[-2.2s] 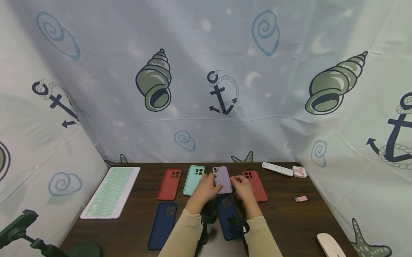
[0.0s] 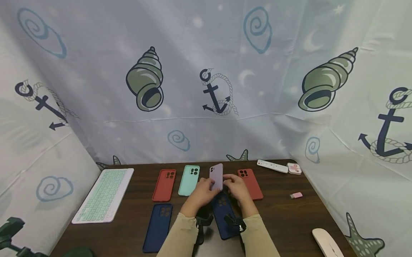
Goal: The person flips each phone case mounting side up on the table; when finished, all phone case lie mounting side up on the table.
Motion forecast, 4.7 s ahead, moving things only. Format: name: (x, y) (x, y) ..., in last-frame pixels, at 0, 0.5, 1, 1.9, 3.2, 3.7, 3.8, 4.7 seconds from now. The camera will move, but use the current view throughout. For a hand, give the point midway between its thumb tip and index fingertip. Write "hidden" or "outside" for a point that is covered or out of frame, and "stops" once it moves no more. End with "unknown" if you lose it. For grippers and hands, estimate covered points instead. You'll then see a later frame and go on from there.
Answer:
left hand: (212, 185) (212, 182) (209, 178) (204, 180) (225, 182) (240, 188) (241, 189) (242, 195)
right hand: (218, 178) (215, 177) (216, 179) (217, 181) (235, 175) (256, 177) (256, 179) (253, 180)

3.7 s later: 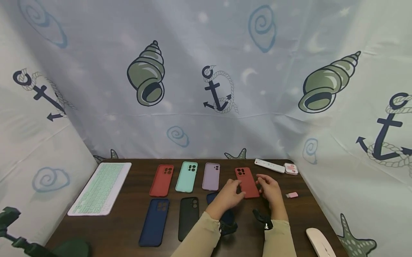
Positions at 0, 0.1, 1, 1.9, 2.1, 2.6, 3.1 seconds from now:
right hand: (253, 176) (254, 177) (250, 179) (245, 176) (243, 177) (239, 181) (240, 180)

